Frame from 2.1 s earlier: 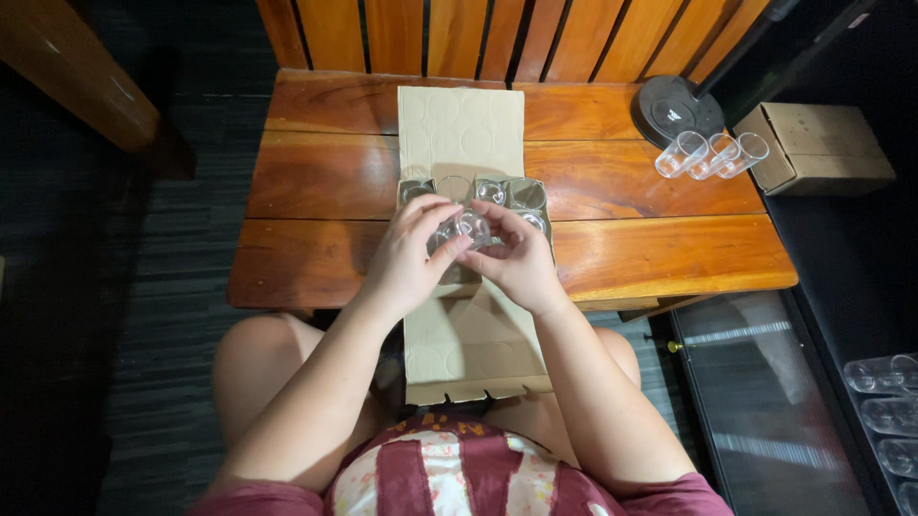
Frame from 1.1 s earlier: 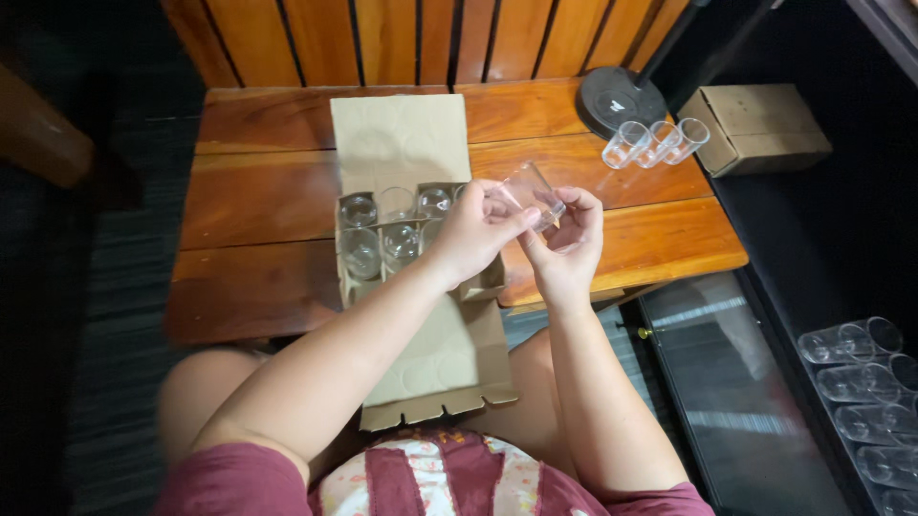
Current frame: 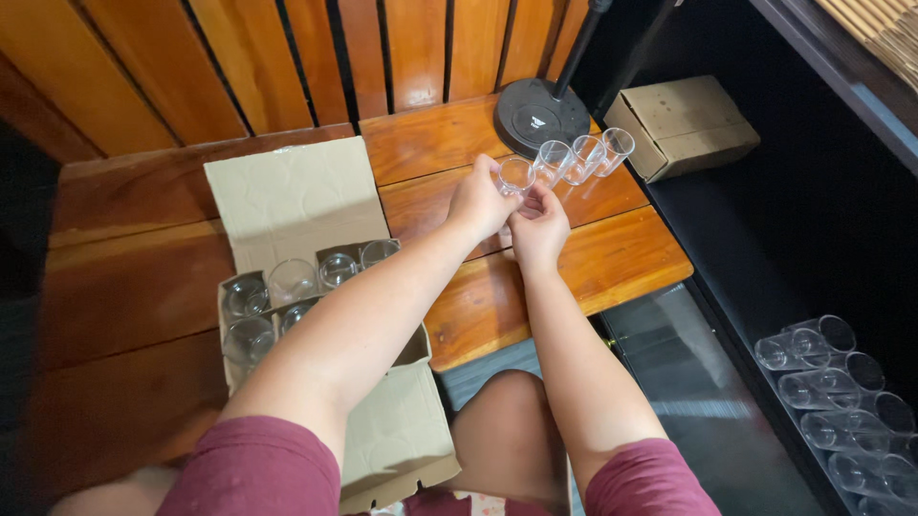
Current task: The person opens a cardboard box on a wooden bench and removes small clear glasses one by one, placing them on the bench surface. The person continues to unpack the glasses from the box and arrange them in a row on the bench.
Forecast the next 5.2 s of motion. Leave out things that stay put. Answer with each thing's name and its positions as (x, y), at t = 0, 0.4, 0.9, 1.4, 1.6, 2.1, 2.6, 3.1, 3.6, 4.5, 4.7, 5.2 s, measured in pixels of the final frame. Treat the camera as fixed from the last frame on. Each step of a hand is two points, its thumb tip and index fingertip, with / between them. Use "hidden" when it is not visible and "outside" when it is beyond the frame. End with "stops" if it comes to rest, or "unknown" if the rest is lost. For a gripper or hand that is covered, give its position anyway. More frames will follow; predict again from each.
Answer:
left hand: (520, 200)/(498, 173) (523, 187)/(500, 165) (528, 183)/(502, 164) (521, 219)/(496, 179) (450, 229)/(442, 195) (361, 318)/(356, 295) (382, 327)/(368, 291) (375, 327)/(363, 293) (376, 323)/(365, 291) stops
right hand: (507, 200)/(527, 184) (515, 188)/(530, 176) (519, 180)/(532, 179) (510, 199)/(531, 193) (504, 211)/(524, 202) (427, 279)/(431, 266) (388, 325)/(397, 282) (392, 322)/(402, 279) (391, 324)/(402, 278) stops

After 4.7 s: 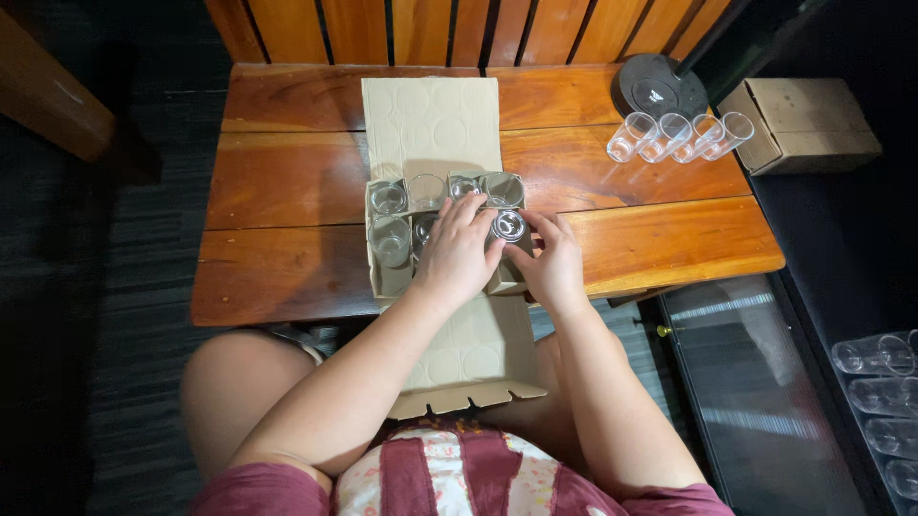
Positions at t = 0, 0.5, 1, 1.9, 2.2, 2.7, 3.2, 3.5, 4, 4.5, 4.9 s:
small clear glass: (508, 226) (507, 228) (560, 210) (685, 210) (705, 211) (728, 186) (738, 169) stops
left hand: (502, 242)/(494, 213) (500, 240)/(496, 215) (536, 211)/(544, 185) (689, 227)/(655, 206) (705, 230)/(688, 203) (710, 199)/(712, 177) (720, 192)/(717, 164) (722, 191)/(722, 160) (729, 190)/(728, 153) (717, 233)/(719, 210) (558, 181)/(564, 156)
right hand: (501, 250)/(521, 213) (502, 251)/(521, 216) (539, 228)/(574, 199) (662, 228)/(708, 210) (683, 230)/(724, 216) (705, 197)/(741, 187) (715, 177)/(747, 172) (717, 176)/(752, 167) (712, 176)/(758, 165) (714, 198)/(739, 190) (608, 208)/(624, 198)

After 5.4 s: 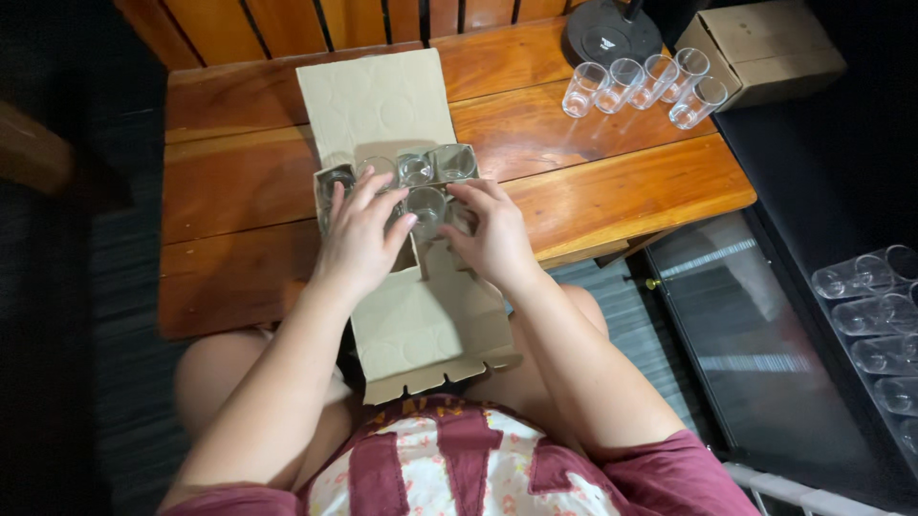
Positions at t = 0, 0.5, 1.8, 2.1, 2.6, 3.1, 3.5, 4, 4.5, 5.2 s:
small clear glass: (425, 211) (427, 209) (425, 208) (427, 206) (426, 206) (426, 205) (427, 205) (430, 206) (431, 205) (479, 179)
left hand: (411, 216)/(406, 194) (417, 218)/(407, 192) (418, 222)/(407, 190) (419, 221)/(407, 190) (419, 222)/(407, 191) (419, 223)/(407, 191) (419, 222)/(408, 190) (419, 225)/(408, 190) (419, 226)/(410, 186) (475, 204)/(466, 153)
right hand: (439, 231)/(445, 188) (430, 232)/(441, 187) (432, 236)/(441, 188) (431, 235)/(441, 188) (430, 235)/(441, 188) (429, 233)/(441, 187) (430, 234)/(442, 187) (432, 236)/(443, 190) (428, 233)/(446, 189) (471, 207)/(503, 164)

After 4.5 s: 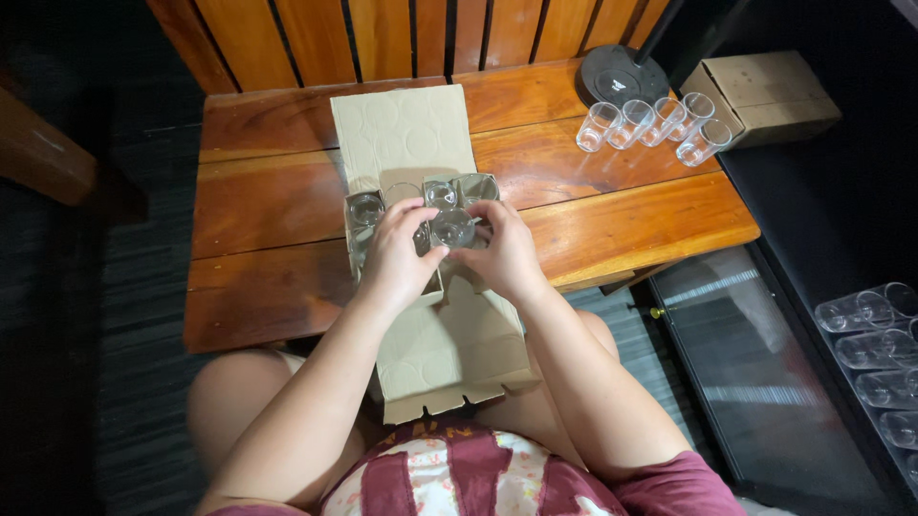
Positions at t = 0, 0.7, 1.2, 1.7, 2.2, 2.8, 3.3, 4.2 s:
small clear glass: (452, 231) (501, 209) (592, 189) (664, 164) (674, 143) stops
left hand: (440, 251)/(434, 213) (498, 232)/(490, 184) (589, 213)/(585, 168) (662, 183)/(655, 152) (672, 166)/(659, 142) (674, 160)/(659, 139) (669, 169)/(646, 144) (438, 198)/(426, 173)
right hand: (449, 257)/(467, 216) (492, 234)/(524, 195) (576, 210)/(620, 183) (649, 176)/(693, 161) (663, 153)/(701, 145) (659, 149)/(696, 146) (668, 165)/(700, 156) (531, 199)/(545, 188)

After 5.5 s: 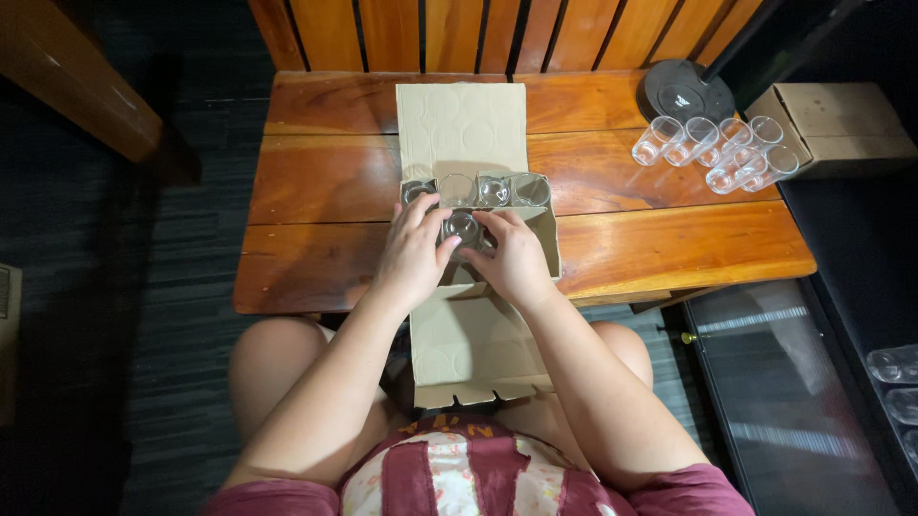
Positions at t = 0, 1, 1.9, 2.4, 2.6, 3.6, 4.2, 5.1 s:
small clear glass: (459, 229) (460, 228) (461, 228) (461, 227) (461, 227) (464, 229) (488, 209) (612, 191)
left hand: (458, 237)/(449, 214) (458, 246)/(449, 212) (457, 243)/(449, 213) (450, 234)/(450, 214) (451, 238)/(450, 214) (455, 245)/(451, 213) (468, 219)/(475, 187) (611, 206)/(580, 172)
right hand: (465, 255)/(475, 215) (468, 255)/(475, 214) (470, 252)/(476, 214) (470, 252)/(478, 215) (469, 253)/(477, 215) (460, 253)/(474, 216) (478, 233)/(501, 192) (591, 216)/(642, 182)

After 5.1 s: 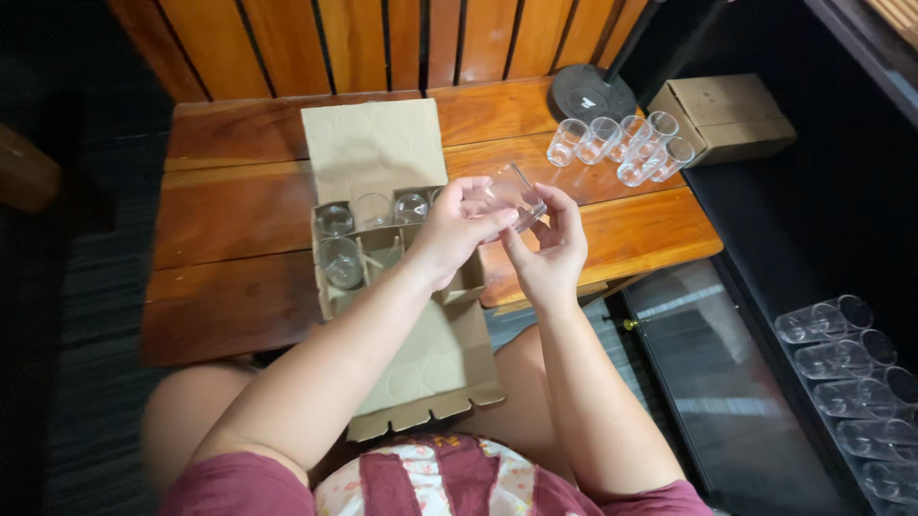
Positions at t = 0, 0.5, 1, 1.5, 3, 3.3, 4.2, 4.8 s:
small clear glass: (511, 198) (576, 192) (601, 180) (611, 160) stops
left hand: (513, 212)/(485, 180) (574, 214)/(563, 170) (599, 198)/(588, 168) (607, 179)/(594, 153) (485, 210)/(479, 185) (335, 223)/(325, 203) (330, 273)/(320, 242) (332, 274)/(320, 241)
right hand: (496, 224)/(537, 186) (565, 212)/(597, 194) (592, 194)/(614, 183) (602, 176)/(619, 166) (560, 210)/(570, 206) (493, 214)/(503, 207) (350, 279)/(355, 234) (350, 280)/(354, 232)

